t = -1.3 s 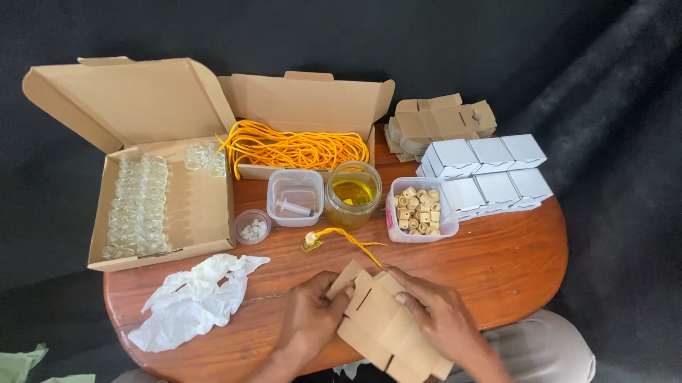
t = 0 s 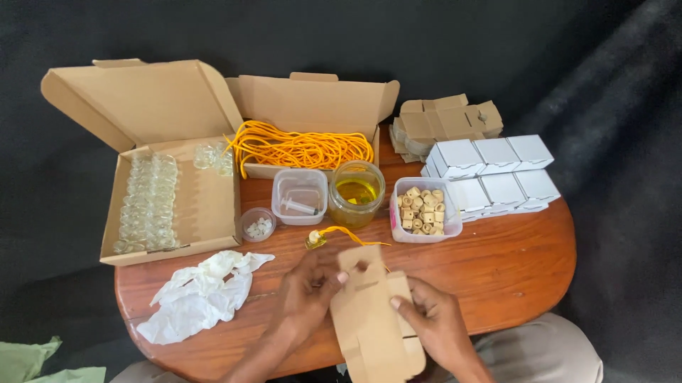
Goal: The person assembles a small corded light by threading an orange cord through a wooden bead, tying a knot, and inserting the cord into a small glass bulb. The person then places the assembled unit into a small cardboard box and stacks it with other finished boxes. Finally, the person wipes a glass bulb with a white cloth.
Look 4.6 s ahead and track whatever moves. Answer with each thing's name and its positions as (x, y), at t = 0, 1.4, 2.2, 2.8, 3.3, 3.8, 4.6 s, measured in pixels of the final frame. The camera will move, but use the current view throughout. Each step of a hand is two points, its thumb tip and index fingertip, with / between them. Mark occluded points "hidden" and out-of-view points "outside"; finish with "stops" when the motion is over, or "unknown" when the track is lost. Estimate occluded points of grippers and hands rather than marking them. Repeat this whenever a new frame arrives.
small folding cardboard box, white outside and brown inside: (375, 317) (380, 330) (382, 333) (393, 332) (380, 299) (374, 322) (368, 310)
small glass bulb with wooden bead and orange cord: (315, 240) (315, 240) (315, 240) (315, 240) (315, 240) (313, 241) (362, 301)
left hand: (349, 276)/(343, 280) (363, 293)/(354, 286) (367, 297)/(371, 283) (372, 309)/(378, 286) (343, 283)/(354, 278) (346, 292)/(349, 291) (344, 276)/(352, 276)
right hand: (395, 301)/(388, 287) (400, 295)/(388, 280) (404, 288)/(394, 266) (393, 302)/(368, 263) (362, 357)/(356, 321) (336, 254)/(315, 243) (370, 295)/(357, 285)

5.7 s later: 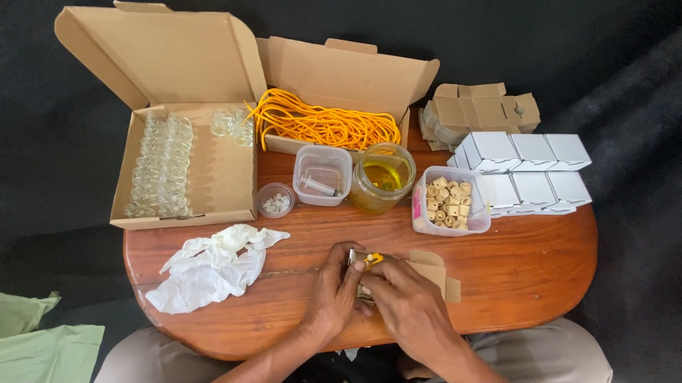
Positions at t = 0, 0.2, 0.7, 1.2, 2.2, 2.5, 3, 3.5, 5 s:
small folding cardboard box, white outside and brown inside: (410, 274) (404, 270) (392, 280) (393, 278) (394, 288) (392, 286) (398, 286) (403, 284) (395, 299)
small glass bulb with wooden bead and orange cord: (370, 268) (369, 277) (371, 280) (370, 281) (369, 278) (369, 277) (369, 277) (367, 276) (376, 287)
left hand: (363, 257)/(364, 253) (367, 259)/(365, 253) (364, 259)/(365, 253) (364, 261)/(367, 253) (373, 265)/(367, 254) (372, 265)/(367, 254) (371, 265)/(366, 255) (369, 263)/(364, 252) (377, 277)/(374, 264)
right hand: (370, 286)/(363, 287) (385, 292)/(364, 284) (386, 282)/(373, 273) (391, 292)/(389, 293) (393, 280)/(390, 268) (392, 315)/(394, 258) (419, 277)/(425, 246) (458, 300)/(477, 266) (390, 328)/(413, 275)

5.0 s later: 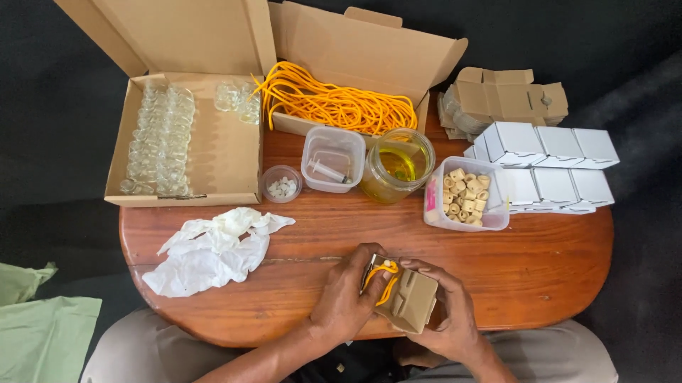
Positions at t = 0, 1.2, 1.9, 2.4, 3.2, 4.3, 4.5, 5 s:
small folding cardboard box, white outside and brown inside: (403, 294) (389, 283) (371, 277) (373, 278) (370, 276) (563, 178) (561, 189) (515, 186)
left hand: (385, 270)/(382, 255) (369, 258)/(385, 240) (358, 257)/(383, 247) (351, 250)/(384, 251) (376, 272)/(386, 252) (532, 244)/(519, 207) (483, 240)/(500, 230) (471, 226)/(487, 219)
right hand: (396, 323)/(425, 271) (385, 314)/(402, 247) (364, 313)/(368, 259) (367, 312)/(374, 265) (359, 314)/(371, 254) (585, 194)/(604, 168) (594, 189)/(591, 174) (549, 176)/(544, 172)

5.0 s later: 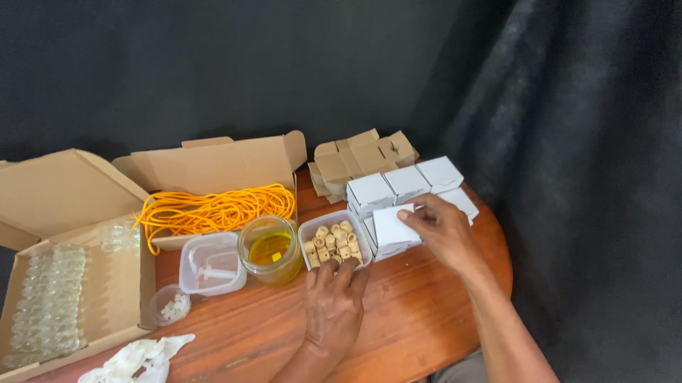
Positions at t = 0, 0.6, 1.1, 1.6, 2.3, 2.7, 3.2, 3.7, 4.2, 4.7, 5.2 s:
small white cardboard box: (370, 193) (370, 193) (370, 193) (370, 193) (374, 188) (375, 190) (375, 174) (424, 284) (405, 268) (415, 277) (415, 277)
left hand: (356, 281)/(367, 269) (385, 245)/(383, 232) (377, 237)/(382, 230) (385, 237)/(384, 229) (366, 200)/(362, 180) (370, 207)/(367, 186) (378, 195)/(366, 159) (423, 306)/(415, 286) (389, 295)/(403, 273) (397, 219)/(399, 216) (410, 189)/(399, 176)
right hand: (401, 213)/(404, 209) (403, 211)/(404, 199) (406, 215)/(407, 204) (451, 200)/(441, 196) (418, 211)/(423, 191) (430, 210)/(426, 197) (457, 203)/(452, 193) (474, 199)/(467, 192) (463, 201)/(459, 195) (450, 201)/(443, 195) (446, 198)/(440, 194)

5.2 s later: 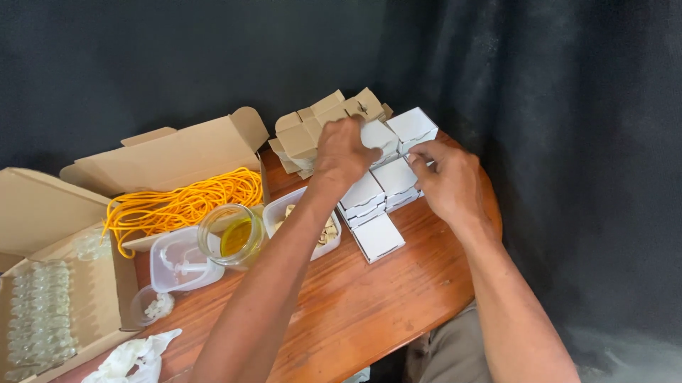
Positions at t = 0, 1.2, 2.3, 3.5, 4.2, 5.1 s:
small folding cardboard box, white outside and brown inside: (362, 194) (362, 194) hidden (387, 184) (434, 209) (413, 211)
small white cardboard box: (377, 139) (381, 231) (376, 233) stops
small white cardboard box: (411, 128) (411, 128) (433, 134) (414, 217) hidden (422, 228)
left hand: (379, 152)/(366, 139) (383, 250)/(376, 228) (433, 155)/(420, 124) (387, 203)/(376, 175) (421, 223)/(426, 201) unknown
right hand: (414, 156)/(409, 152) (407, 224)/(399, 238) (472, 138)/(470, 136) (424, 216)/(424, 215) (446, 193)/(444, 208) (429, 199)/(429, 206)

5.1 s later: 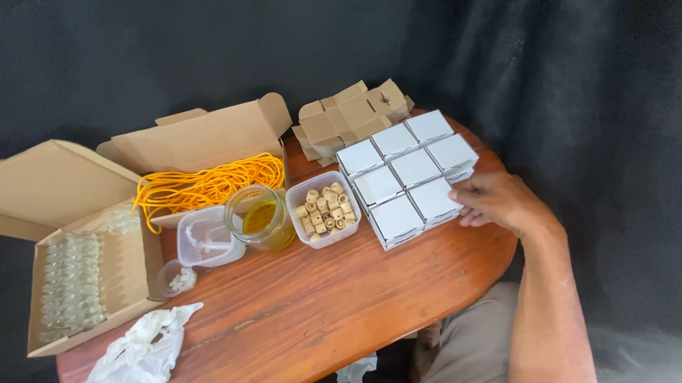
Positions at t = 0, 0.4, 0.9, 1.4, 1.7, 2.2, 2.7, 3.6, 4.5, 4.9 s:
right hand: (449, 192)/(449, 200) (456, 189)/(459, 205) (436, 215)/(436, 226) (298, 321)/(322, 322) (295, 319)/(319, 322) (295, 317)/(317, 322) (294, 318)/(318, 321) (293, 319)/(315, 323) (299, 318)/(325, 317) (304, 297)/(316, 307)

